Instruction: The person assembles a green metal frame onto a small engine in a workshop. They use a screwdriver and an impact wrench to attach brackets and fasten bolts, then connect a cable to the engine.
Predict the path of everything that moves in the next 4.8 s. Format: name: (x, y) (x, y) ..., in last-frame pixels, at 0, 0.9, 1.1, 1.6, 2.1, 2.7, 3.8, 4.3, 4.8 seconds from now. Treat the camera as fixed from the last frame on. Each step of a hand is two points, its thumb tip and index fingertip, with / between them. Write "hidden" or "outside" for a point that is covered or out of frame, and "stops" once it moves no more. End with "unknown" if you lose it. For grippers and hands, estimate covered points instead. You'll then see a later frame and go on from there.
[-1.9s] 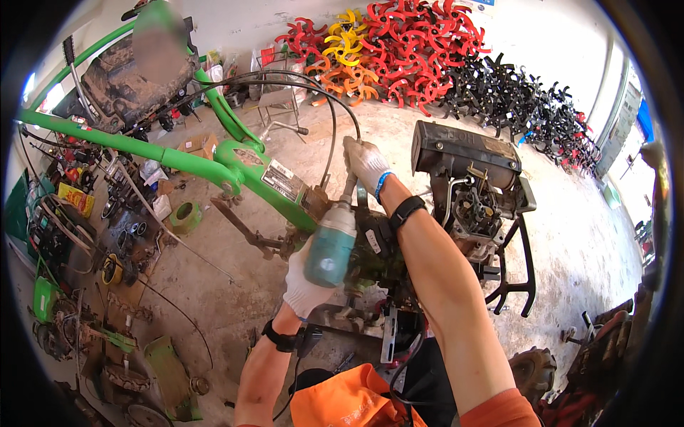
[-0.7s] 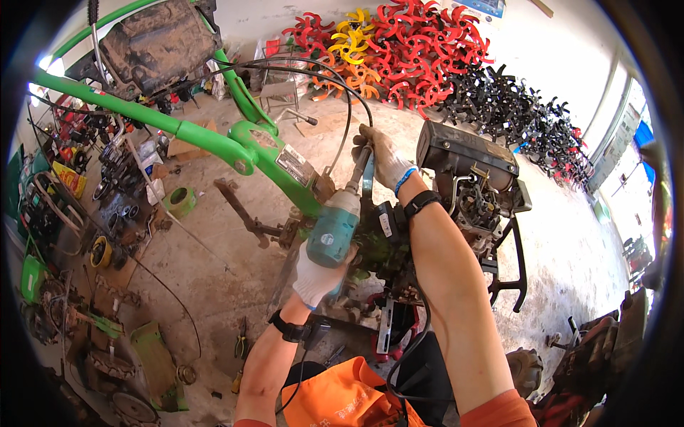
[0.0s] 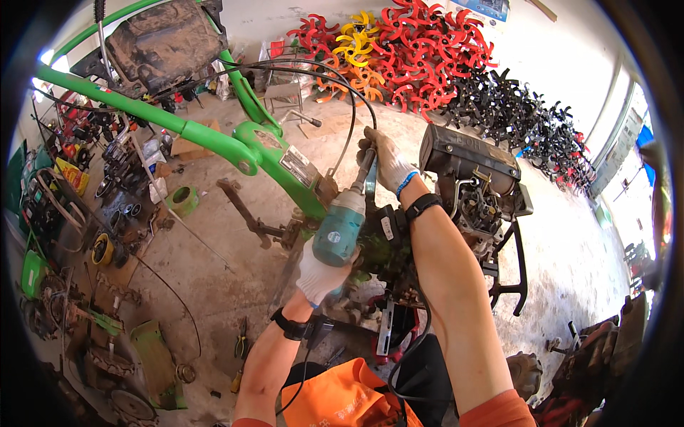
teal cordless impact wrench: (340, 231) (328, 239) (323, 243) (209, 344) (242, 385) (285, 403) hidden hidden hidden
black control cable with metal end: (324, 77) (325, 80) (326, 79) (324, 168) (324, 168) hidden (324, 105) (328, 59) (326, 122)
left hand: (357, 251)/(346, 234) (346, 257)/(338, 246) (339, 259)/(335, 249) (243, 353)/(240, 342) (257, 395)/(252, 388) (281, 408)/(275, 402) (372, 159)/(371, 151) (370, 157)/(364, 156) (356, 195)/(366, 194)
right hand: (366, 130)/(363, 139) (375, 137)/(360, 139) (376, 139)/(366, 144) (341, 209)/(329, 199) (307, 298)/(302, 298) (334, 306)/(332, 301) (381, 148)/(382, 151) (405, 93)/(410, 94) (396, 189)/(398, 190)

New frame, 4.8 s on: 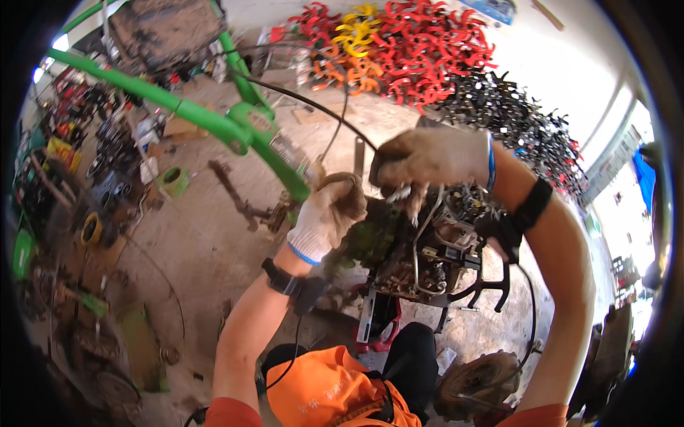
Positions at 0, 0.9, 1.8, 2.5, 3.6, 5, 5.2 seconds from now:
teal cordless impact wrench: hidden (240, 386) (240, 386) (240, 386) (267, 387) (234, 393) (222, 410)
black control cable with metal end: (315, 105) (251, 193) (233, 160) (223, 145) (274, 134) (282, 103) (276, 113)
left hand: (343, 180)/(353, 180) (227, 321)/(235, 326) (271, 287)/(269, 278) (288, 231)/(280, 232) (263, 380)/(250, 372) (246, 406)/(238, 396) (231, 426)/(224, 421)
right hand: (382, 175)/(384, 177) (262, 271)/(242, 261) (286, 301)/(275, 276) (295, 269)/(288, 255) (327, 258)/(331, 231) (341, 109)/(346, 106) (342, 118)/(349, 104)

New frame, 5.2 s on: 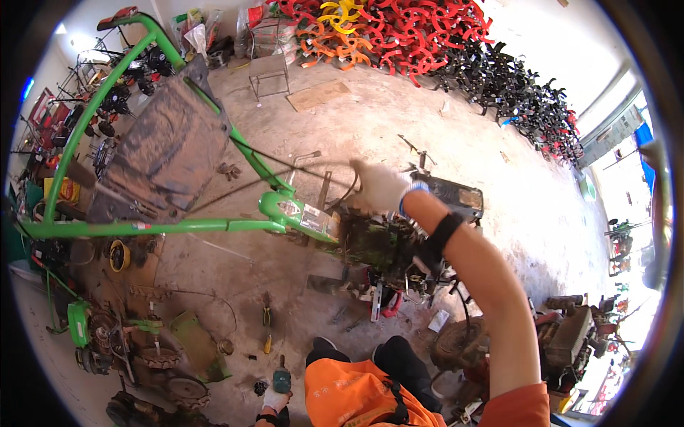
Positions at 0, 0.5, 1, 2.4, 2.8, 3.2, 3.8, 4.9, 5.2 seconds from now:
teal cordless impact wrench: (281, 381) (273, 401) (274, 421) (291, 425) outside (294, 423) (294, 383) (427, 373) (464, 343)
black control cable with metal end: (289, 165) (282, 195) (278, 228) (305, 215) (300, 222) (277, 230) (238, 198) hidden hidden
left hand: (292, 392)/(286, 390) (283, 413)/(274, 413) outside outside outside outside (309, 397)/(310, 398) (464, 367)/(463, 375) (503, 326)/(498, 332)
right hand: (352, 193)/(355, 167) (376, 240)/(376, 233) (376, 263)/(375, 258) (391, 254)/(393, 246) (390, 267)/(389, 265) (355, 284)/(360, 279) (512, 321)/(507, 324) (542, 230)/(538, 232) (503, 147)/(497, 148)

